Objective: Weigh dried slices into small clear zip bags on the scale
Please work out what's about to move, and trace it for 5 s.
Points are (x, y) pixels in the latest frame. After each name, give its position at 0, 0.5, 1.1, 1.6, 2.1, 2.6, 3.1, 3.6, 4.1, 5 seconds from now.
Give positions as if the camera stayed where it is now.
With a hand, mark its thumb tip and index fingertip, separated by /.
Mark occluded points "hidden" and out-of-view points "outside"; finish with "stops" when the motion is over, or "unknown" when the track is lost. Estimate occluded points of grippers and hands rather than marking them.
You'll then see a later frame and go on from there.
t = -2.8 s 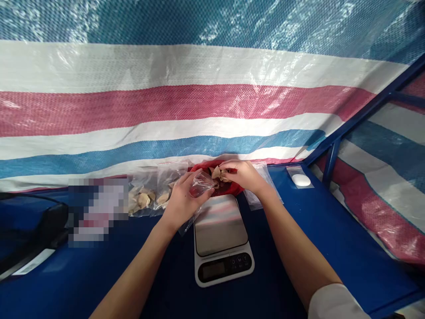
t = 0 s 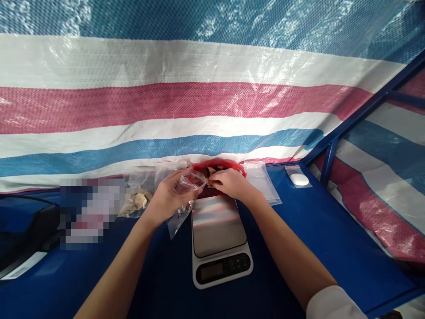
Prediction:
clear zip bag with dried slices: (185, 200) (185, 200) (185, 200) (192, 206) (191, 204) (183, 200) (184, 200) (185, 199) (192, 204) (195, 205)
left hand: (203, 190)/(199, 169) (202, 189)/(200, 170) (204, 192)/(201, 171) (213, 199)/(212, 175) (211, 196)/(209, 172) (203, 189)/(198, 168) (203, 190)/(198, 168) (205, 191)/(200, 169) (214, 198)/(212, 175) (213, 195)/(211, 171)
right hand: (211, 181)/(208, 186) (207, 183)/(206, 182) (212, 176)/(209, 177) (206, 187)/(209, 196) unknown

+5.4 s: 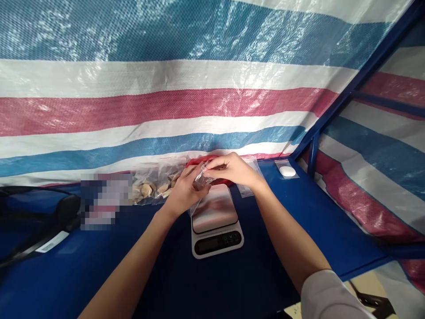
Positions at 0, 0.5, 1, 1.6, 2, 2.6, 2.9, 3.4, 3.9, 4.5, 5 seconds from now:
clear zip bag with dried slices: (201, 187) (214, 198) (214, 201) (213, 198) (213, 198) (213, 198) (213, 198) (216, 202) (216, 203) (214, 203) (215, 199)
left hand: (209, 185)/(209, 165) (207, 205)/(204, 184) (199, 205)/(199, 190) (185, 220)/(185, 203) (185, 219)/(185, 202) (185, 219)/(185, 202) (185, 216)/(186, 202) (204, 210)/(206, 195) (205, 207)/(208, 196) (223, 185)/(224, 181) (214, 181)/(210, 181)
right hand: (205, 176)/(202, 176) (231, 191)/(229, 188) (243, 194)/(239, 190) (245, 207)/(239, 196) (245, 207)/(239, 195) (245, 207)/(239, 195) (247, 202)/(241, 191) (237, 194)/(235, 185) (239, 200)/(236, 190) (232, 189)/(228, 183) (232, 176)/(230, 170)

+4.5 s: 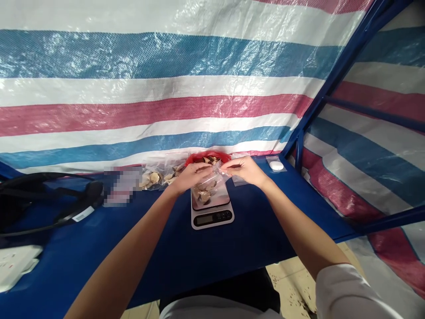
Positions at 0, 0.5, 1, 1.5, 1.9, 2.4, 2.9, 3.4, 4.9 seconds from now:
clear zip bag with dried slices: (209, 186) (210, 184) (210, 188) (211, 189) (211, 190) (211, 191) (211, 192) stops
left hand: (216, 170)/(217, 169) (209, 167)/(206, 169) (209, 167)/(209, 168) (206, 169)/(207, 171) (206, 170)/(207, 173) (201, 172)/(200, 178) (198, 174)/(198, 177) (198, 174)/(198, 177) (204, 176)/(203, 180)
right hand: (222, 173)/(220, 170) (224, 164)/(223, 161) (219, 167)/(217, 166) (220, 168)/(219, 170) (216, 170)/(217, 172) (219, 170)/(219, 171) (218, 171)/(219, 174) (219, 171)/(219, 174) (216, 173)/(217, 176)

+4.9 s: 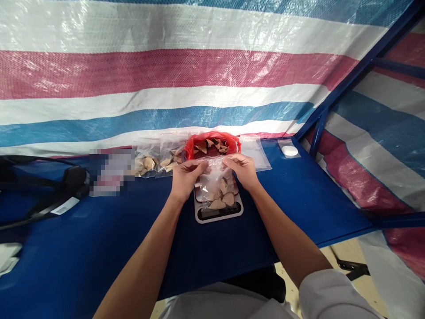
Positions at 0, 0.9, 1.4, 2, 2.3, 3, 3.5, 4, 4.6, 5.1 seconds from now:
clear zip bag with dried slices: (217, 184) (217, 187) (217, 189) (216, 189) (216, 188) (216, 189) (216, 187) (217, 186) (212, 177) (179, 161)
left hand: (209, 163)/(207, 167) (212, 164)/(210, 165) (213, 165)/(211, 167) (213, 166)/(211, 167) (214, 166)/(210, 166) (212, 166)/(209, 167) (208, 163)/(206, 166) (210, 164)/(211, 169) (194, 154)/(198, 163) (151, 159)/(155, 156)
right hand: (224, 160)/(223, 163) (219, 162)/(219, 164) (218, 164)/(219, 167) (220, 165)/(219, 169) (220, 165)/(219, 169) (221, 165)/(220, 169) (221, 162)/(220, 165) (221, 163)/(220, 166) (215, 166)/(214, 162) (182, 153)/(182, 150)

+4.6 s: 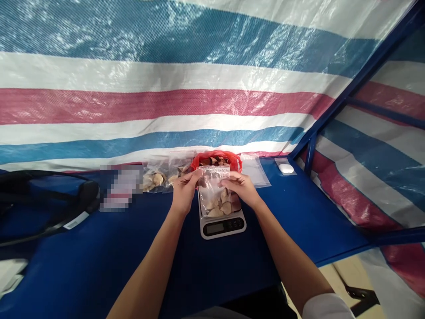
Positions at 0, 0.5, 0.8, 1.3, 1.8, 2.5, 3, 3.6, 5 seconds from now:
clear zip bag with dried slices: (218, 192) (188, 177) (163, 166) (159, 169) (164, 172) stops
left hand: (202, 172)/(205, 179) (164, 175)/(166, 172) (146, 173)/(149, 166) (155, 175)/(157, 165) (159, 174)/(164, 167) (179, 192)/(182, 180) (190, 202)/(189, 189) stops
right hand: (221, 182)/(220, 178) (192, 170)/(191, 167) (166, 159)/(166, 155) (158, 162)/(155, 159) (166, 179)/(166, 172) (213, 182)/(207, 177) (246, 189)/(243, 180) (246, 188)/(243, 180) (256, 174)/(254, 173)

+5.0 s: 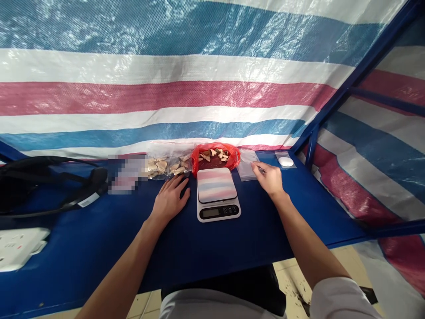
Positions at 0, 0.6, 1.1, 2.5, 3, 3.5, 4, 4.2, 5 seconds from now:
empty clear zip bag: (249, 165) (226, 173) (220, 176) (213, 169) (202, 170) (203, 171) (199, 176) (200, 175) (205, 172)
left hand: (189, 188)/(190, 179) (210, 167)/(212, 163) (211, 169)/(213, 160) (204, 156)/(203, 154) (204, 161)/(202, 167) (197, 158)/(193, 158) (199, 155)/(199, 166) (202, 158)/(201, 167) (203, 163)/(199, 158)
right hand: (252, 165)/(251, 164) (228, 169)/(224, 171) (224, 164)/(220, 167) (215, 153)/(214, 146) (211, 155)/(208, 149) (209, 155)/(208, 159) (204, 163)/(202, 165) (205, 161)/(203, 162) (212, 160)/(212, 165)

